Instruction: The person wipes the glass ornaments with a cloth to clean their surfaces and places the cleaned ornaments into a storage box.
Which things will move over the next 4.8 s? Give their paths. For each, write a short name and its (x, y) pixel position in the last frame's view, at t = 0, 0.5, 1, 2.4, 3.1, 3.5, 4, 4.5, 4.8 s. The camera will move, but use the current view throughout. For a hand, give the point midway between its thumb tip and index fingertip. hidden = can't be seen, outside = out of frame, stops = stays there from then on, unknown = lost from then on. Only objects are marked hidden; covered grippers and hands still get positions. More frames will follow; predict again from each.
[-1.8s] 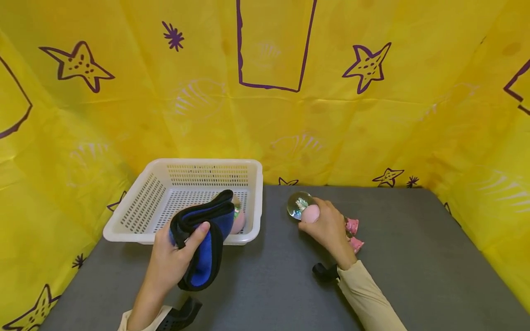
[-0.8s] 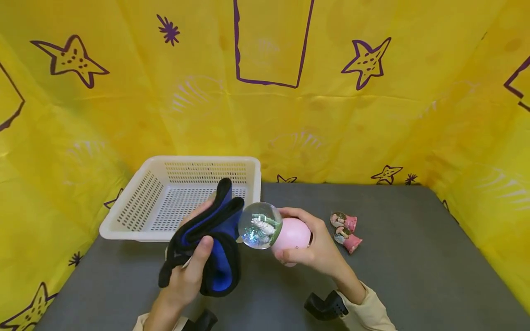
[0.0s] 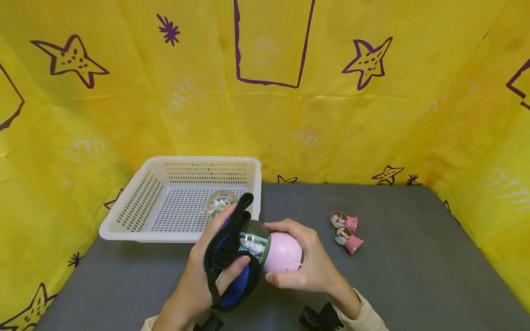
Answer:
blue cloth with black trim: (230, 253) (223, 253) (238, 246) (225, 255) (237, 256) (243, 256) (226, 262) (219, 262) (221, 255)
large snow globe with pink base: (269, 248) (270, 247) (276, 247) (267, 253) (272, 259) (274, 259) (264, 266) (263, 259) (266, 253)
left hand: (238, 233) (230, 234) (252, 255) (234, 234) (252, 268) (255, 264) (241, 252) (232, 251) (235, 249)
right hand: (262, 253) (272, 255) (275, 250) (266, 261) (268, 256) (264, 261) (262, 272) (265, 264) (271, 257)

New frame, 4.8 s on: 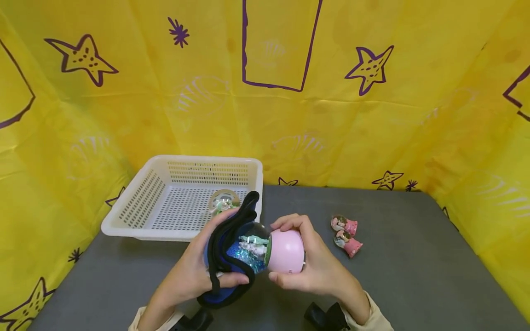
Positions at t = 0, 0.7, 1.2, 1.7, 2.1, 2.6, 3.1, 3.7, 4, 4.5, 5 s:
blue cloth with black trim: (224, 251) (229, 244) (238, 247) (228, 256) (226, 263) (233, 247) (249, 249) (233, 261) (229, 269) (225, 268) (228, 254)
large snow globe with pink base: (268, 250) (270, 238) (274, 241) (269, 249) (269, 252) (273, 240) (283, 241) (268, 257) (268, 259) (268, 261) (272, 243)
left hand: (238, 245) (241, 245) (251, 254) (245, 245) (241, 245) (250, 247) (259, 257) (253, 256) (247, 252) (235, 230) (243, 250)
right hand: (273, 254) (276, 237) (276, 237) (270, 249) (269, 252) (278, 236) (275, 236) (266, 257) (264, 263) (271, 258) (281, 238)

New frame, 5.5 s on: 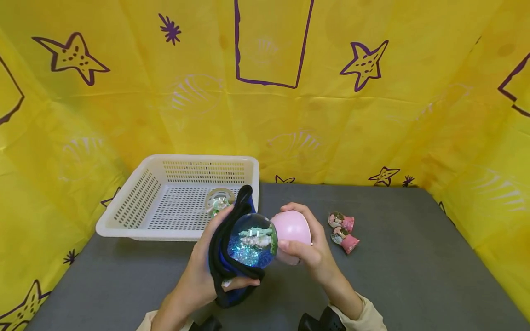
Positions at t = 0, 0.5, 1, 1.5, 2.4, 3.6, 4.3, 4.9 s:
blue cloth with black trim: (227, 248) (232, 248) (226, 249) (223, 249) (223, 251) (225, 246) (229, 251) (228, 260)
right hand: (279, 227) (270, 232) (270, 232) (270, 230) (268, 245) (270, 227) (276, 233) (275, 240)

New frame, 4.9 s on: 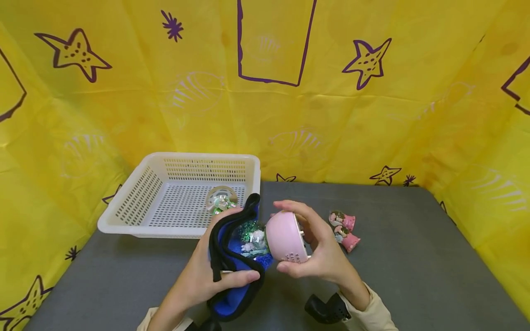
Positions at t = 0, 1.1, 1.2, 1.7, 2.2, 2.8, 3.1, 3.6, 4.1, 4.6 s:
blue cloth with black trim: (229, 257) (233, 247) (231, 247) (235, 258) (242, 245) (236, 252) (231, 260) (226, 270) (228, 260) (231, 249)
large snow globe with pink base: (270, 240) (270, 237) (270, 238) (271, 248) (274, 236) (271, 245) (265, 253) (270, 257) (274, 235) (273, 232)
left hand: (245, 243) (251, 247) (251, 248) (255, 255) (256, 251) (255, 251) (249, 250) (242, 253) unknown
right hand: (276, 238) (277, 231) (275, 233) (273, 247) (272, 230) (269, 242) (264, 262) (273, 253) (285, 227) (281, 216)

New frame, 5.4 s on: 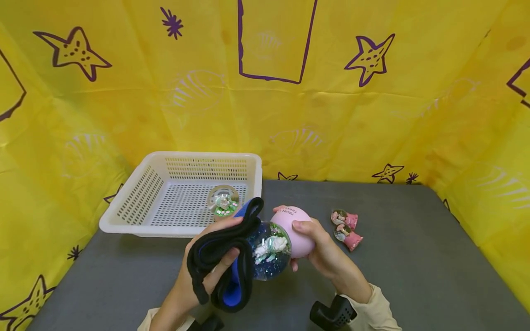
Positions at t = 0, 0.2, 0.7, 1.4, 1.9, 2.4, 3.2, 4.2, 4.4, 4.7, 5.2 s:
blue cloth with black trim: (228, 256) (227, 256) (236, 253) (237, 263) (235, 266) (256, 255) (239, 270) (235, 246) stops
large snow globe with pink base: (279, 241) (280, 243) (276, 238) (281, 244) (278, 253) (292, 233) (283, 243) (273, 235) (274, 234) (272, 233) (272, 241)
left hand: (236, 235) (236, 233) (253, 246) (250, 245) (250, 248) (267, 262) (237, 231) (240, 238) (244, 238) stops
right hand: (279, 220) (280, 221) (280, 217) (282, 231) (276, 239) (285, 220) (294, 221) (280, 218) (281, 216) (283, 213) (271, 234)

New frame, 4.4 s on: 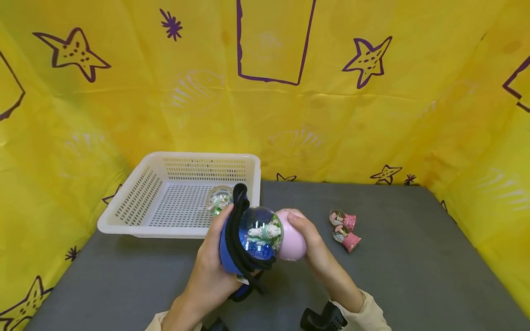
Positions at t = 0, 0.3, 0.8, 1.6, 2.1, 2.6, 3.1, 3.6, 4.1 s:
blue cloth with black trim: (234, 246) (233, 245) (232, 246) (245, 254) (245, 256) (244, 259) (240, 262) (238, 260) (238, 258)
large snow globe with pink base: (272, 234) (270, 234) (271, 242) (286, 231) (280, 239) (285, 236) (280, 243) (284, 240) (278, 237)
left hand: (242, 238) (241, 235) (244, 235) (253, 240) (255, 239) (256, 237) (253, 235) (250, 234) (254, 246)
right hand: (279, 217) (281, 214) (269, 234) (284, 219) (282, 223) (292, 218) (286, 226) (294, 219) (292, 217)

